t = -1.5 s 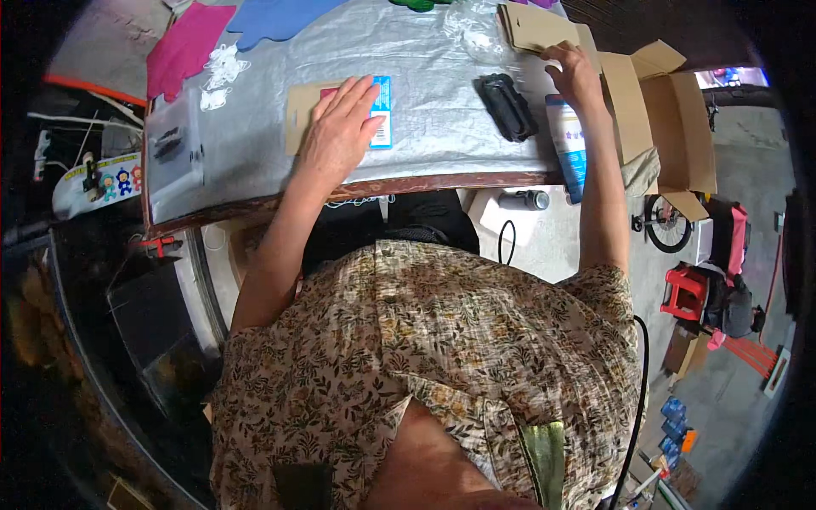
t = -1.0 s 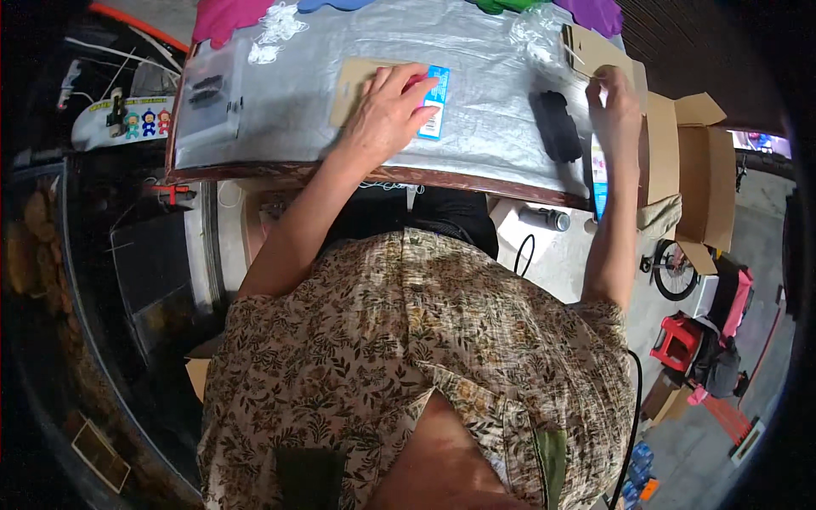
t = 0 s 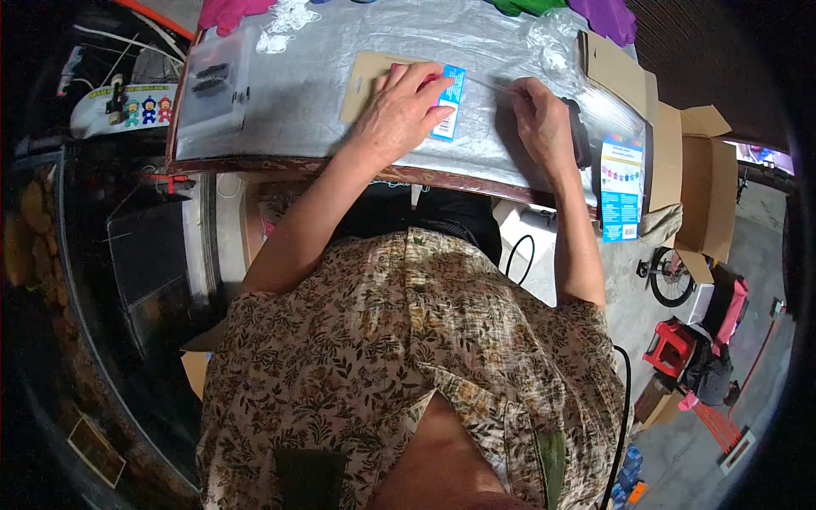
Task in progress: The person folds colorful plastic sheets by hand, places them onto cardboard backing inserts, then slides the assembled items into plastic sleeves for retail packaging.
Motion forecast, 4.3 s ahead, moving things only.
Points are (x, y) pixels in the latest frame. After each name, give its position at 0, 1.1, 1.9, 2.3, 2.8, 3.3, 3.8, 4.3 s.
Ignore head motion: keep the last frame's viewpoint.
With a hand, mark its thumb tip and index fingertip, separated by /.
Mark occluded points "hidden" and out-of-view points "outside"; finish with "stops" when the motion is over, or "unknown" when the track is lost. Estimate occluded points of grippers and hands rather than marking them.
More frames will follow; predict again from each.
clear retail packet with cardboard insert and folded pink foil: (398, 94) (398, 94) (434, 78) (450, 61) (436, 108) (446, 141) (443, 169) (450, 167)
left hand: (446, 111)/(449, 80) (443, 108)/(446, 79) (435, 38)/(437, 56) (413, 33)/(421, 39) (398, 48)/(408, 46) (430, 83)/(447, 81) (458, 119)/(467, 111) (473, 130)/(479, 122)
right hand: (518, 96)/(517, 91) (542, 84)/(538, 76) (492, 84)/(481, 103) (487, 50)/(478, 59) (491, 101)/(482, 107) (501, 97)/(490, 101) (483, 120)/(478, 96) (517, 103)/(518, 93)

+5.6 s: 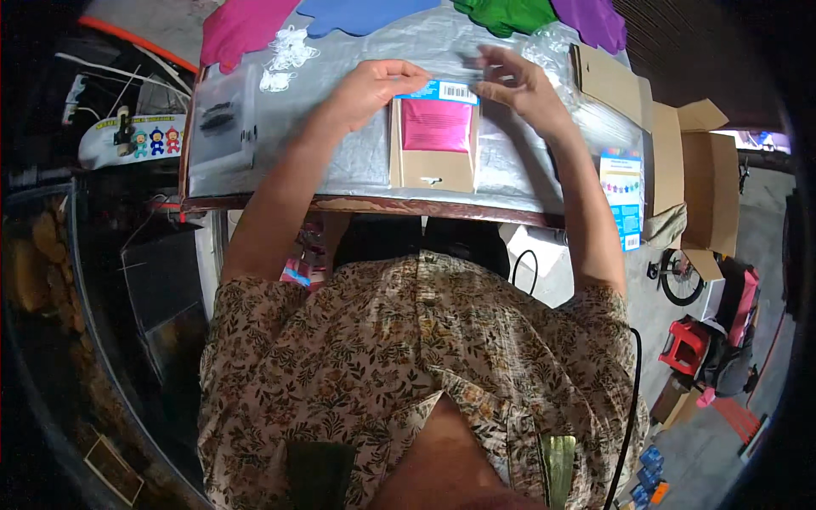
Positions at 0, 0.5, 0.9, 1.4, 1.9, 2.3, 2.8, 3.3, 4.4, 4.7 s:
clear retail packet with cardboard insert and folded pink foil: (436, 134) (432, 149) (431, 150) (430, 145) (425, 140) (421, 122) (248, 234) (297, 259) hidden hidden
left hand: (424, 83)/(431, 81) (411, 100)/(419, 86) (384, 119)/(413, 104) (374, 131)/(409, 107) (375, 122)/(398, 101) (376, 117)/(376, 106) (223, 267)/(226, 258) (307, 298)/(299, 294) (260, 43)/(257, 36) (253, 40)/(250, 41)
right hand: (479, 87)/(479, 53) (465, 105)/(462, 101) (470, 122)/(459, 106) (484, 136)/(464, 101) (476, 145)/(479, 115) (451, 125)/(455, 118) (403, 159)/(398, 150) (422, 190)/(417, 183) (424, 125)/(423, 122) (344, 35)/(325, 24)

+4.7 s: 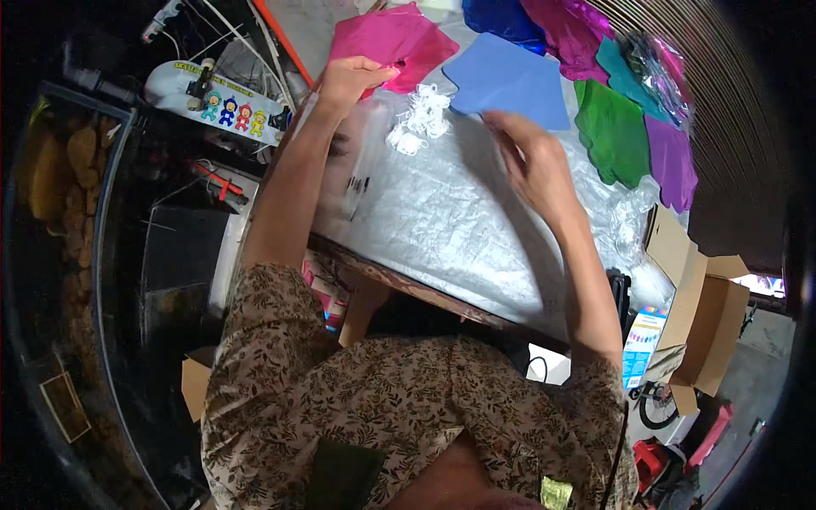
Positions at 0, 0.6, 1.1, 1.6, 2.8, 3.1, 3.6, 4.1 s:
pink foil sheet: (393, 46) (378, 42) (378, 46) (380, 44) (381, 37) (381, 42) (187, 30) (564, 130)
left hand: (390, 74)/(385, 73) (397, 70)/(392, 68) (393, 64)/(391, 64) (397, 66)/(397, 62) (386, 56)/(388, 49) (328, 37)/(328, 32) (155, 38)/(156, 41) (545, 218)/(557, 213)
right hand: (500, 139)/(488, 118) (434, 89)/(413, 55) (432, 92)/(415, 66) (426, 97)/(412, 74) (398, 74)/(405, 58) (387, 78)/(402, 49) (387, 72)/(400, 49) (622, 167)/(572, 165)

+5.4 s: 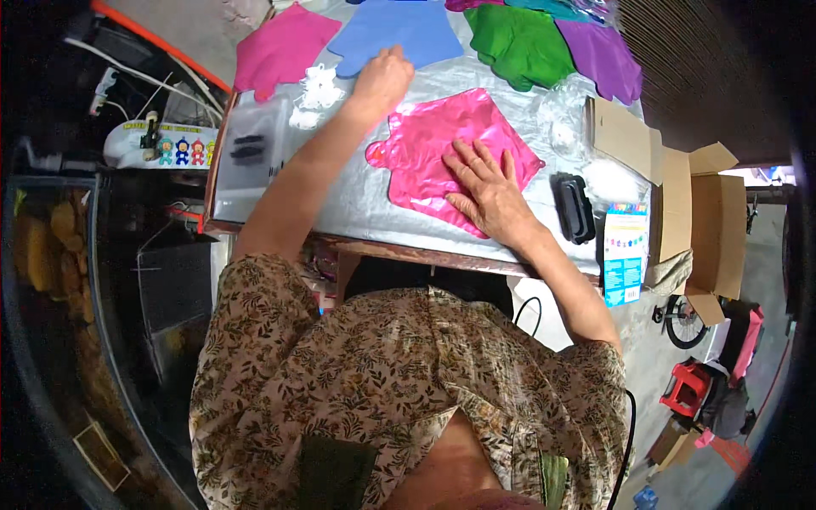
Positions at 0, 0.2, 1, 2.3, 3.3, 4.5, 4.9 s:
pink foil sheet: (451, 145) (454, 156) (462, 193) (462, 193) (392, 156) (377, 110) (377, 110)
light blue foil sheet: (398, 31) (401, 32) (403, 39) (459, 140) (454, 142) (447, 167) (447, 167)
left hand: (405, 71)/(400, 66) (403, 69)/(398, 65) (404, 43)/(404, 36) (439, 204)/(451, 198) (384, 125)/(369, 115) (535, 82)/(533, 74) (531, 75)/(518, 70)

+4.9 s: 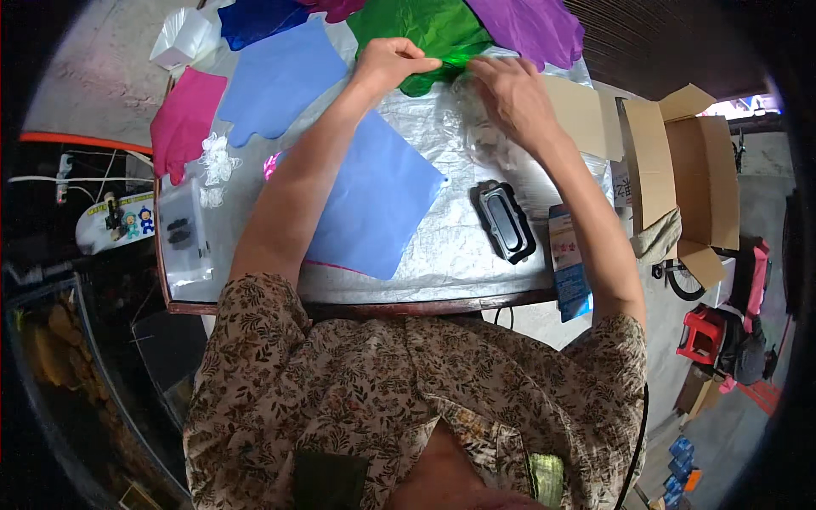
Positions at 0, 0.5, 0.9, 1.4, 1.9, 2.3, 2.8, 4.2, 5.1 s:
pink foil sheet: (273, 166) (273, 166) (273, 166) (273, 166) (273, 166) (314, 198) (314, 198) (262, 203) (262, 203)
light blue foil sheet: (365, 196) (365, 196) (365, 196) (365, 196) (365, 196) (349, 190) (341, 189) hidden hidden
green foil sheet: (423, 32) (428, 29) (388, 34) (406, 172) (388, 161) (399, 151) (391, 160) (369, 210) (369, 210)
purple foil sheet: (533, 28) (533, 28) (533, 28) (533, 28) (533, 28) (533, 28) (533, 28) (518, 19) (523, 16)
left hand: (432, 66)/(419, 65) (404, 14)/(406, 7) outside (327, 182)/(353, 187) (308, 200)/(321, 189) (295, 175)/(283, 173) (296, 176)/(284, 164) (523, 53)/(523, 52) outside
right hand: (474, 85)/(475, 69) (428, 68)/(446, 41) (430, 66)/(445, 38) (527, 93)/(470, 92) (453, 128)/(452, 122) (459, 127)/(461, 117) (453, 134)/(458, 121) (582, 181)/(579, 153) (506, 51)/(521, 32)

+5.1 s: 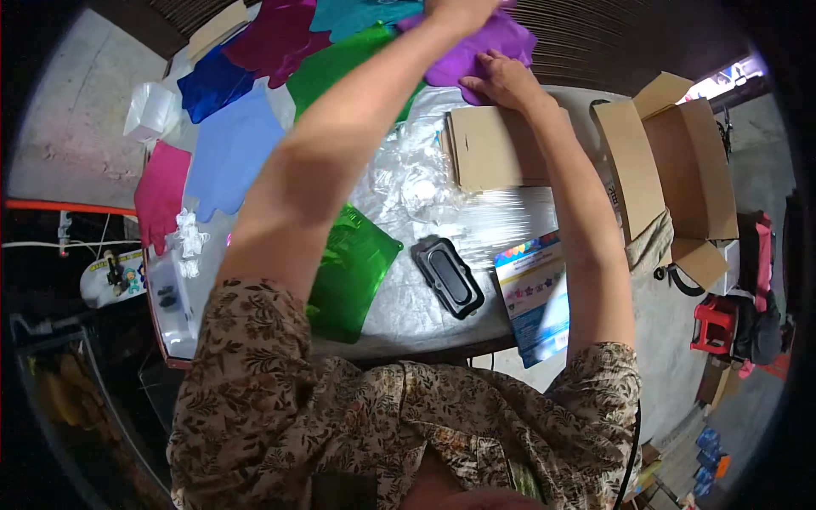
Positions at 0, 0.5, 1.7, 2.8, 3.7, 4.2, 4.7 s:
pink foil sheet: (238, 263) (238, 263) (238, 263) (238, 263) (238, 263) (238, 263) (288, 252)
light blue foil sheet: hidden (241, 269) (241, 269) (241, 269) (241, 269) (241, 269) (267, 215)
green foil sheet: (347, 270) (347, 270) (347, 270) (347, 270) (347, 270) (347, 270) (335, 248)
purple foil sheet: (472, 41) (338, 11) (305, 277) (142, 208) (185, 406) (309, 284) (325, 245)
purple foil sheet: hidden hidden (366, 186) (555, 18) (442, 91) stops
left hand: (490, 7)/(482, 5) outside (341, 234)/(335, 220) (70, 260)/(71, 238) (211, 283)/(227, 279) (304, 292)/(312, 288) (263, 219)/(257, 226)
right hand: (464, 80)/(479, 56) (469, 63)/(485, 57) (372, 206)/(371, 210) (549, 40)/(546, 39) (474, 113)/(480, 61) (419, 256)/(390, 243) (413, 248)/(394, 235)

